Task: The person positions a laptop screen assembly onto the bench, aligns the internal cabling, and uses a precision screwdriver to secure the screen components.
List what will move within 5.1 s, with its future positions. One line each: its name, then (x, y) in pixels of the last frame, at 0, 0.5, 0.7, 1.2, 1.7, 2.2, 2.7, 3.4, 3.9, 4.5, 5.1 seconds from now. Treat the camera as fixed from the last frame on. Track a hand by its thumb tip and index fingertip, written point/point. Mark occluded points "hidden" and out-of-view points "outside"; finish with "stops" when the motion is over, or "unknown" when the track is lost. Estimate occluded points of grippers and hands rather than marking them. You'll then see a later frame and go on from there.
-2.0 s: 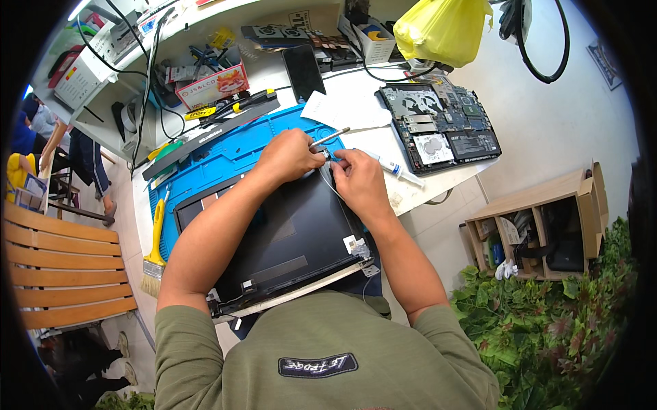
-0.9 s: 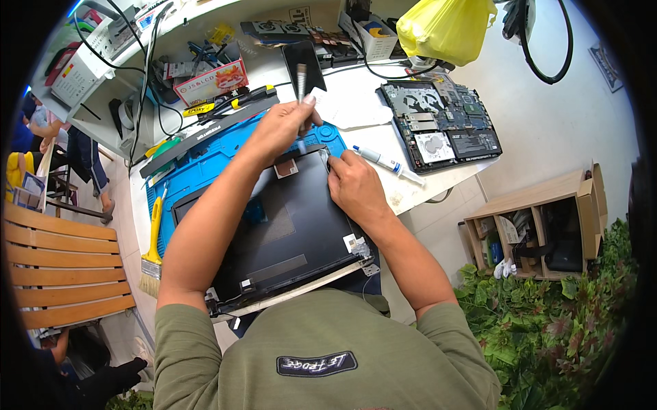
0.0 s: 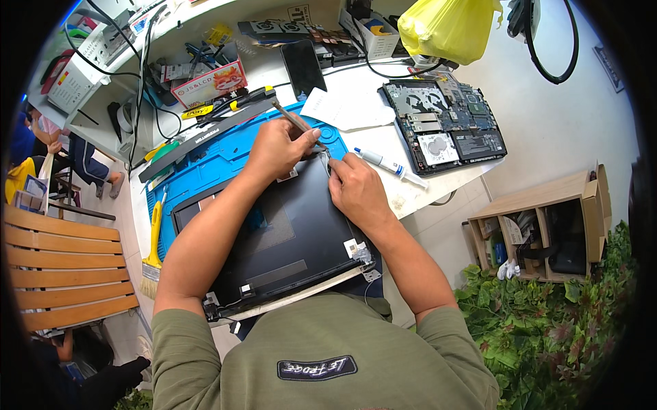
slim metal precision tool: (298, 122) (298, 128) (298, 129) (296, 132) (296, 132) (297, 134) (298, 137) stops
left hand: (318, 132)/(309, 140) (318, 135)/(308, 143) (317, 137)/(306, 142) (318, 138)/(307, 143) (318, 141)/(307, 145) (319, 143)/(307, 145) (320, 146)/(307, 147) stops
right hand: (334, 175)/(332, 166) (334, 174)/(332, 165) (333, 175)/(332, 164) (336, 174)/(331, 163) (336, 177)/(332, 163) (337, 174)/(336, 165) (336, 175)/(335, 168) (347, 168)/(345, 164) (341, 167)/(339, 164) (339, 181)/(334, 166) (340, 180)/(334, 165)

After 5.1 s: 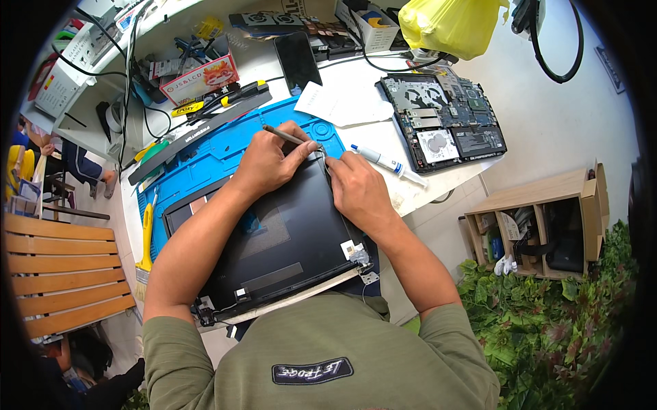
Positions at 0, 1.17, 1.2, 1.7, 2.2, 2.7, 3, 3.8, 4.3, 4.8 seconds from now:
slim metal precision tool: (291, 138) (276, 122) (274, 116) (259, 125) stops
thin white antenna cable: (328, 172) (326, 173) (326, 173) (322, 168) (323, 167) (327, 168) (329, 167) (340, 169) (336, 180) (337, 185)
left hand: (315, 147)/(303, 145) (303, 125)/(293, 131) (300, 122)/(290, 128) (259, 135)/(255, 118) (320, 151)/(315, 145) (317, 151)/(315, 145) (321, 158)/(323, 152) (324, 156)/(324, 154) (323, 158)/(324, 156) (328, 166)/(325, 160)
right hand: (336, 178)/(330, 162) (334, 182)/(332, 170) (334, 182)/(332, 172) (327, 179)/(326, 166) (331, 179)/(330, 170) (332, 179)/(336, 180) (333, 176)/(338, 179) (349, 173)/(346, 163) (342, 186)/(340, 179) (342, 189)/(342, 186)

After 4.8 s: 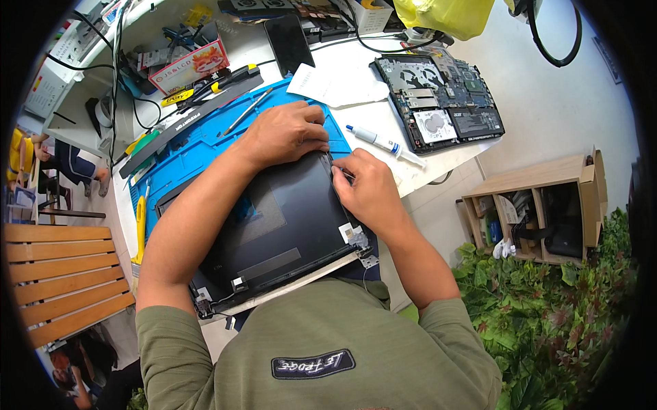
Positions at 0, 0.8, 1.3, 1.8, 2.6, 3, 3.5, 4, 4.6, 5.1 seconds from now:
thin white antenna cable: (334, 167) (338, 177) (339, 181) (342, 184) (344, 191) (347, 196) (348, 200) (353, 210) (364, 223) (374, 222)
left hand: (323, 148)/(320, 142) (322, 151)/(323, 141) (324, 154)/(322, 143) (327, 163)/(329, 156) (333, 175)/(335, 168) (335, 176)/(332, 170) (339, 183)/(338, 176) (340, 190)/(338, 181) (346, 200)/(344, 193) (347, 200)/(345, 191)
right hand: (339, 170)/(338, 168) (338, 179)/(345, 182) (339, 184)/(346, 188) (340, 184)/(347, 189) (347, 203)/(348, 198) (351, 209)/(351, 201) (352, 212)/(353, 204) (358, 223)/(358, 216) (367, 227)/(365, 210) (379, 237)/(377, 215)

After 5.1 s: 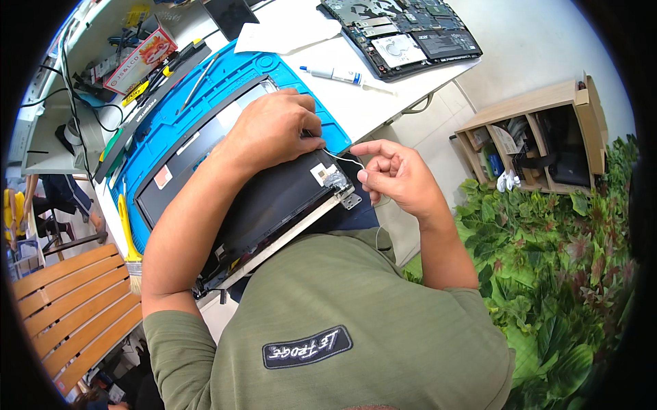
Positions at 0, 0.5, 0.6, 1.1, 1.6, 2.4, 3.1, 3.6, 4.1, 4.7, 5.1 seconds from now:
thin white antenna cable: (351, 160) (345, 206) (344, 208) (265, 239) (337, 162) (331, 155) (320, 144) stops
left hand: (316, 143)/(313, 133) (318, 141)/(315, 132) (318, 140)/(314, 132) (318, 137)/(312, 128) (316, 140)/(314, 130) (317, 143)/(314, 135) (268, 86)/(263, 73) (270, 79)/(262, 81) (260, 102)/(263, 91) (268, 95)/(269, 86) (184, 77)/(184, 70)
right hand: (359, 175)/(353, 153) (359, 258)/(348, 211) (361, 275)/(340, 240) (253, 308)/(241, 253) (334, 143)/(332, 144) (334, 168)/(342, 171) (332, 168)/(339, 170) (331, 164)/(336, 167) (330, 166)/(335, 168) (329, 164)/(335, 166) (330, 160)/(339, 165)

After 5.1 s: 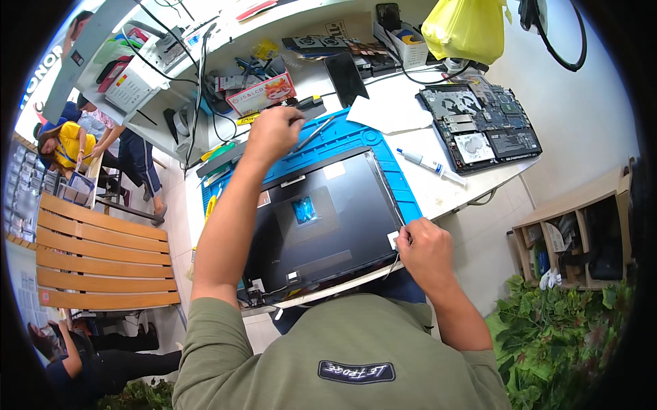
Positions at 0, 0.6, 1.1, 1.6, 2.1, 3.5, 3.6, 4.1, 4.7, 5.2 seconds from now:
slim metal precision tool: (315, 133) (315, 100) (342, 117) (353, 139) (359, 135) (369, 117) (354, 106) (321, 121) (290, 136) (290, 136)
thin white antenna cable: (399, 218) (399, 217) (398, 218) (397, 218) (396, 217) (397, 217) (397, 218) (398, 217) (396, 217) (397, 245)
left hand: (302, 125)/(301, 118) (302, 115)/(305, 110) (351, 132)/(346, 126) (360, 148)/(362, 138) (358, 147)/(362, 136) (368, 134)/(372, 121) (356, 127)/(360, 110) (323, 149)/(330, 139) (356, 168)/(368, 160) (359, 170)/(369, 160)
right hand: (404, 231)/(409, 236) (402, 235)/(406, 238) (400, 233)/(405, 237) (396, 237)/(403, 238) (395, 236)/(403, 237) (399, 233)/(403, 237) (398, 232)/(405, 238) (401, 232)/(405, 236) (400, 234)/(405, 236) (394, 201)/(402, 195)

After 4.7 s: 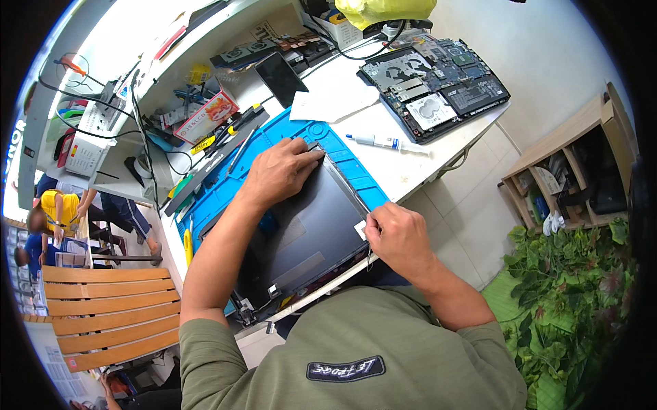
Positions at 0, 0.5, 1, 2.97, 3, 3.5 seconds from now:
thin white antenna cable: (362, 206) (368, 236) (363, 206) (354, 199) (358, 198) (368, 193)
left hand: (310, 166)/(321, 155) (314, 168)/(322, 155) (312, 166)/(320, 157) (318, 149)/(310, 146) (318, 150)/(311, 145) (323, 144)/(317, 141)
right hand: (371, 222)/(376, 224) (353, 192)/(362, 182) (328, 154)/(336, 155) (330, 154)/(334, 153) (329, 154)/(334, 154) (334, 149)/(339, 148)

